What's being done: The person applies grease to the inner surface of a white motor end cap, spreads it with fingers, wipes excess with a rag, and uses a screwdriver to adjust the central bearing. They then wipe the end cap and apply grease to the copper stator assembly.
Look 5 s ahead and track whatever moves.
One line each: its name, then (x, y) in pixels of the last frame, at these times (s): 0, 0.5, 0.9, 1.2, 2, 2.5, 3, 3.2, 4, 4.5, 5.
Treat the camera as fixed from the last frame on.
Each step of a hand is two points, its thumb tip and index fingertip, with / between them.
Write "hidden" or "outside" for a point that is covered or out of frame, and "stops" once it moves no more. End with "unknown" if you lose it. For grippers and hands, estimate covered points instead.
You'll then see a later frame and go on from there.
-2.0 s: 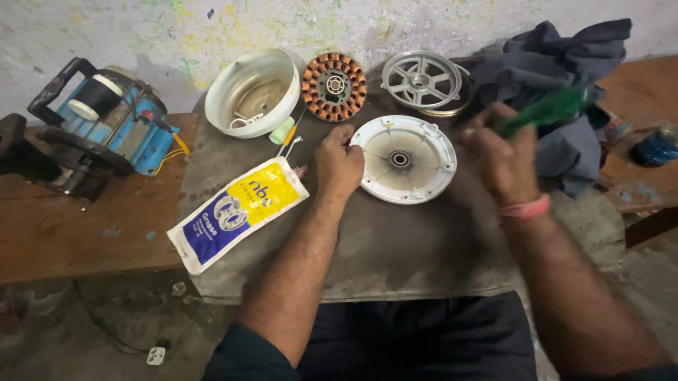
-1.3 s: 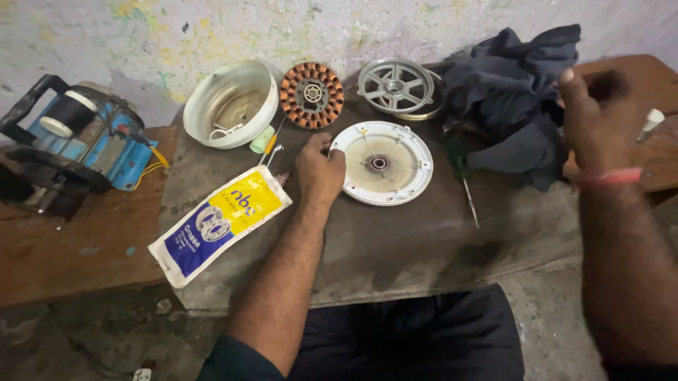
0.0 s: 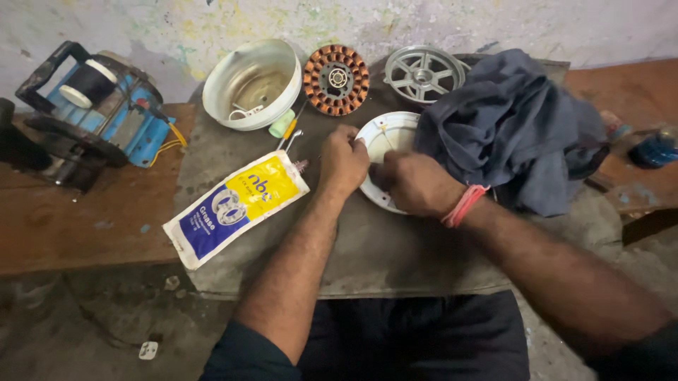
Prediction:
white motor end cap: (396, 157) (408, 163) (408, 159) (404, 161) (406, 166) (403, 162) (398, 162) (405, 162) (475, 133) (416, 161) (435, 171)
blue-grey cloth rag: (511, 129) (524, 124) (522, 118) (520, 120) (523, 121) (523, 119) (518, 121) (525, 121) (520, 125) (521, 123) (532, 129)
left hand: (360, 138)/(358, 133) (362, 138)/(359, 132) (360, 140)/(361, 131) (360, 142)/(360, 129) (362, 144)/(361, 130) (361, 143)/(360, 132) (359, 144)/(358, 133) (360, 144)/(357, 131) (408, 148)/(398, 132) (363, 130)/(354, 143) (396, 126)/(421, 121)
right hand: (393, 187)/(384, 180) (417, 144)/(394, 124) (422, 169)/(412, 144) (415, 141)/(409, 129) (390, 136)/(389, 130) (419, 152)/(419, 145) (418, 145)/(426, 131) (445, 160)/(443, 155) (524, 126)/(516, 130) (536, 117)/(523, 113) (457, 146)/(454, 124)

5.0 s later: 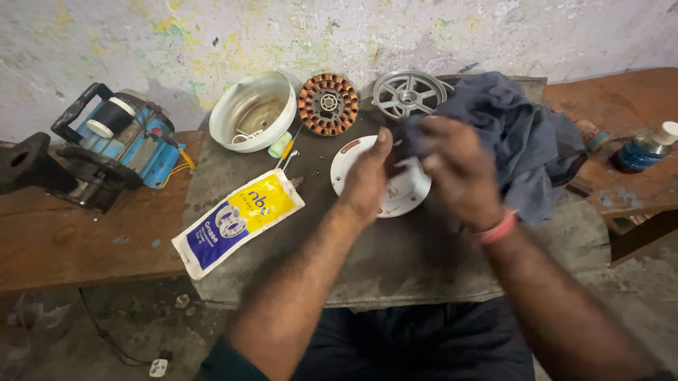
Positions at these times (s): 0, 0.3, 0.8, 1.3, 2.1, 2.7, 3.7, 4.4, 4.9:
blue-grey cloth rag: (506, 135) (510, 132) (503, 131) (490, 135) (491, 137) (475, 148) (508, 139) (471, 149) (465, 154)
left hand: (379, 137)/(404, 131) (384, 156)/(435, 159) (416, 167)/(404, 125) (397, 140)/(401, 129) (386, 201)/(402, 197) (429, 143)/(422, 139) (506, 207)/(455, 129) (412, 126)/(416, 114) (428, 94)/(428, 102)
right hand: (433, 153)/(430, 133) (424, 138)/(430, 145) (457, 141)/(446, 141) (466, 157)/(470, 151) (559, 103)/(554, 107) (505, 124)/(510, 117) (605, 80)/(606, 84) (445, 169)/(456, 113) (510, 119)/(500, 108)

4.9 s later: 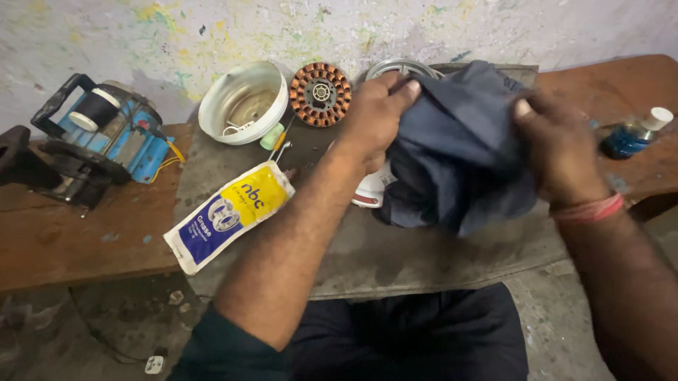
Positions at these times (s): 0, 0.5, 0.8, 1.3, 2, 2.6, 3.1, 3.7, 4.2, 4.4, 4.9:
white motor end cap: (372, 180) (372, 180) (372, 180) (372, 180) (352, 136) (332, 135) (333, 156) (321, 114) (317, 152) (315, 127) (308, 148)
blue-grey cloth rag: (462, 146) (476, 145) (454, 140) (462, 122) (471, 129) (460, 125) (468, 121) (450, 124) (456, 122) (447, 129) (447, 123)
left hand: (424, 86)/(425, 94) (455, 105)/(438, 108) (485, 161)/(470, 141) (446, 179)/(443, 150) (339, 168)/(330, 134) (338, 175)/(325, 146) (339, 176)/(329, 145) (336, 176)/(317, 125) (335, 174)/(311, 122) (336, 173)/(312, 124) (338, 158)/(307, 125)
right hand: (507, 111)/(497, 100) (534, 121)/(521, 115) (423, 106)/(445, 52) (464, 80)/(474, 40) (368, 227)/(366, 195) (359, 171)/(364, 165) (356, 142)/(361, 127) (357, 181)/(348, 173) (353, 148)/(350, 137) (363, 192)/(349, 180) (351, 150)/(348, 143)

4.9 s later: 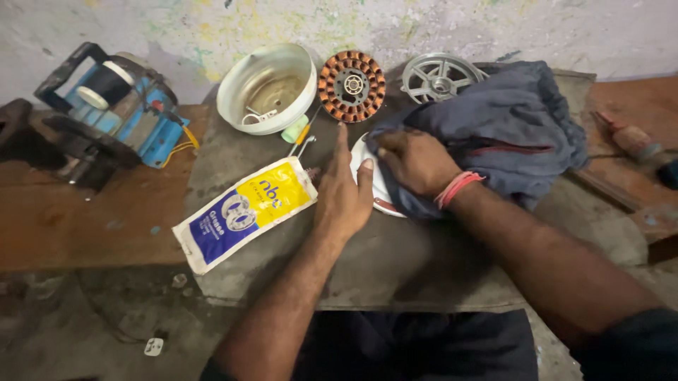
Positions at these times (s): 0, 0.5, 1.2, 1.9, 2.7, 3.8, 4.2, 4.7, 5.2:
white motor end cap: (376, 178) (398, 168) (396, 165) (392, 172) (378, 198) (395, 168) (394, 167) (392, 165) (411, 166)
blue-grey cloth rag: (493, 135) (508, 150) (511, 143) (508, 138) (499, 136) (512, 152) (509, 147) (515, 143) (544, 151)
left hand: (369, 164)/(338, 125) (369, 170)/(344, 127) (366, 170)/(346, 127) (365, 173)/(346, 127) (366, 158)/(332, 123) (369, 162)/(338, 125) (371, 166)/(341, 127) (374, 166)/(344, 128) (390, 153)/(363, 128)
right hand: (382, 155)/(379, 147) (419, 202)/(424, 176) (408, 195)/(424, 166) (398, 137)/(404, 128) (372, 165)/(369, 149) (409, 187)/(429, 173) (412, 197)/(427, 167) (401, 174)/(427, 142) (477, 176)/(490, 187)

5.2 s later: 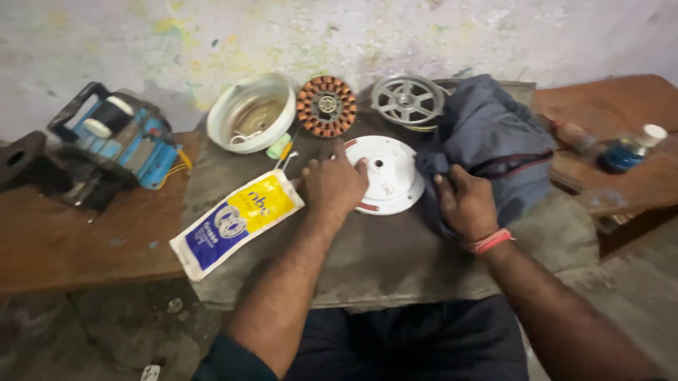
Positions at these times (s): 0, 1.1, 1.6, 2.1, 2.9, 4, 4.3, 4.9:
white motor end cap: (382, 175) (422, 73) (426, 91) stops
blue-grey cloth rag: (489, 150) (501, 150) (501, 148) (495, 149) (499, 151) (509, 152) (508, 152) (500, 150)
copper-wound stator: (326, 106) (326, 106) (326, 106) (326, 106) (326, 106) (350, 97) (373, 135) (379, 158)
left hand: (359, 163)/(333, 142) (444, 86)/(444, 79) (448, 111)/(448, 107) (435, 122)/(432, 106) (419, 147)/(399, 130) (374, 128)/(368, 47) (402, 163)/(387, 80) (415, 173)/(385, 111)
right hand: (437, 177)/(449, 186) (454, 177)/(467, 186) (447, 175)/(455, 177) (461, 166)/(470, 180) (459, 149)/(453, 163) (445, 152)/(449, 160) (447, 153)/(449, 158) (420, 174)/(426, 161)

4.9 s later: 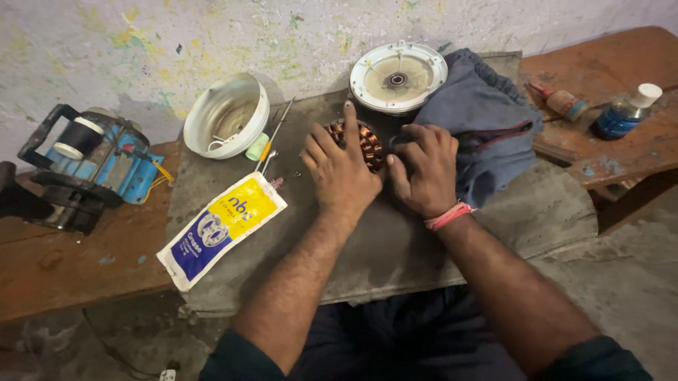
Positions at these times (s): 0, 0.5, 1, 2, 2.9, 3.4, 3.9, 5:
yellow and blue grease pouch: (221, 230) (221, 230) (221, 230) (253, 215) (364, 233) (364, 231) (364, 236) (367, 238)
left hand: (390, 160)/(348, 101) (311, 143)/(307, 124) (324, 148)/(312, 135) (264, 198)/(249, 185) (364, 204)/(370, 189) (361, 197)/(366, 193) (366, 194)/(371, 187) (367, 201)/(373, 195)
right hand: (393, 160)/(397, 147) (394, 148)/(398, 137) (386, 120)/(375, 126) (400, 163)/(410, 145) (372, 208)/(365, 198) (374, 203)/(369, 187) (375, 197)/(374, 180) (378, 205)/(377, 163)

